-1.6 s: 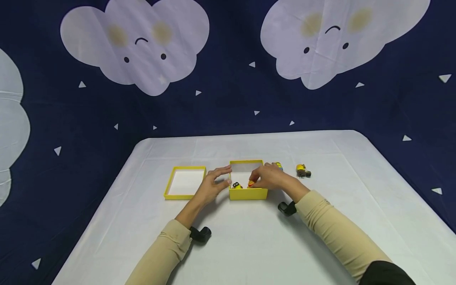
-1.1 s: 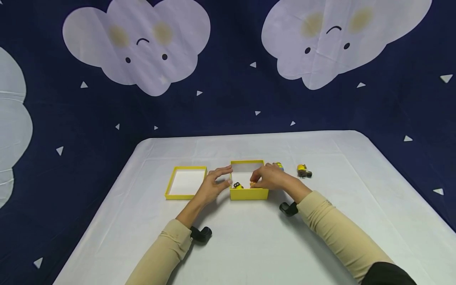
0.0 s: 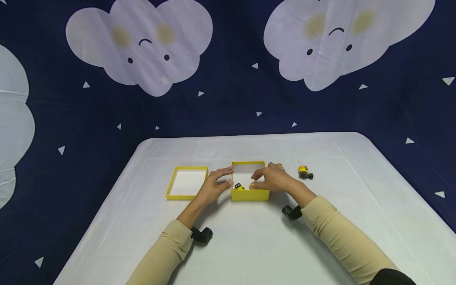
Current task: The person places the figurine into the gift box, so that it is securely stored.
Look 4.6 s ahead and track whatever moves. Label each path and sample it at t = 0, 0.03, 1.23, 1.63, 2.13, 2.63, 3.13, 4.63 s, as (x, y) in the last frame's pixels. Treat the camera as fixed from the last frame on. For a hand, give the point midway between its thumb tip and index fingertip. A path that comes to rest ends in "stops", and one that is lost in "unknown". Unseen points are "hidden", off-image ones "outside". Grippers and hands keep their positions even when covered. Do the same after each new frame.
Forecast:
right hand: (253, 184) (253, 184) (265, 169) (271, 166) (278, 165) (282, 166) stops

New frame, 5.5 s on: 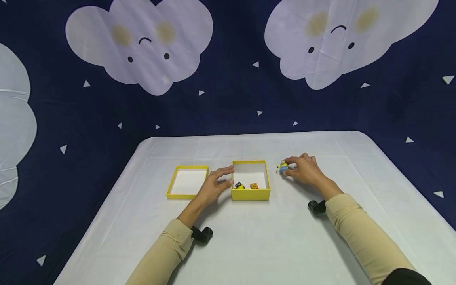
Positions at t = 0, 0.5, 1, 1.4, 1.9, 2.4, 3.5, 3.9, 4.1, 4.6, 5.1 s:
minion figurine in blue overalls: (283, 167) (279, 165) (272, 164) (264, 165) (255, 167) (250, 168) (241, 173) (240, 175) stops
right hand: (285, 167) (281, 165) (273, 164) (265, 166) (257, 167) (251, 169) (241, 172) (240, 174) stops

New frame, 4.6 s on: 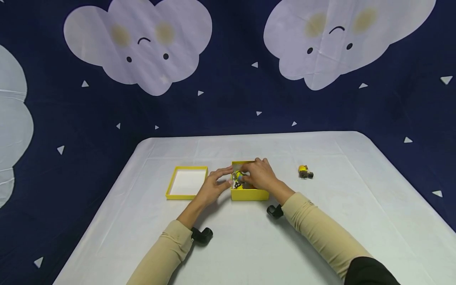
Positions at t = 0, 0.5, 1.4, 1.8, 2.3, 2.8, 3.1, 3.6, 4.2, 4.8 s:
right hand: (241, 176) (241, 176) (241, 175) (243, 171) (251, 168) (263, 165) (271, 164) (284, 160) (299, 161) (304, 165)

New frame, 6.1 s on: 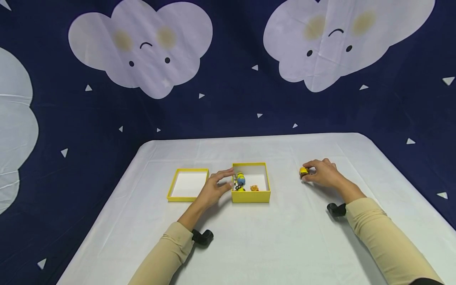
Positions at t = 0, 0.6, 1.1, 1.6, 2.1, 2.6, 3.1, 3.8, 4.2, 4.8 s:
minion figurine in brown outfit: (304, 173) (302, 169) (297, 165) (287, 162) (279, 162) (268, 164) (260, 167) (254, 170) (254, 172) (253, 175)
right hand: (304, 172) (302, 169) (296, 164) (286, 162) (278, 162) (266, 164) (259, 167) (253, 169) (253, 172) (252, 174)

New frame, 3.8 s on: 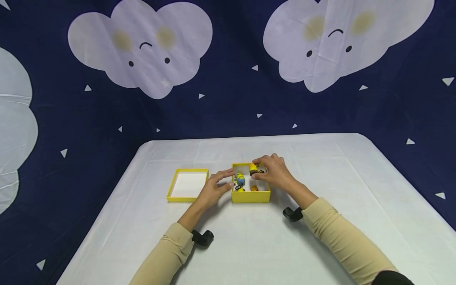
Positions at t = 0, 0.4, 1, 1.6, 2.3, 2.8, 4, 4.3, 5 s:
minion figurine in brown outfit: (254, 170) (253, 173) (253, 175) (252, 177) (253, 179) stops
right hand: (253, 170) (252, 172) (252, 175) (251, 178) (251, 179) (251, 177) (253, 174) (254, 173) (244, 173)

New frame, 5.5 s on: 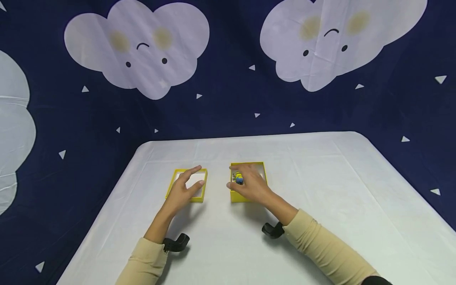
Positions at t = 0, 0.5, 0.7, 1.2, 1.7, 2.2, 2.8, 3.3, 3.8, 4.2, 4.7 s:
left hand: (202, 174) (188, 177) (183, 177) (176, 179) (171, 180) (169, 182) (169, 185) (169, 188) (170, 191) stops
right hand: (230, 177) (219, 180) (214, 179) (208, 181) (204, 183) (199, 190) stops

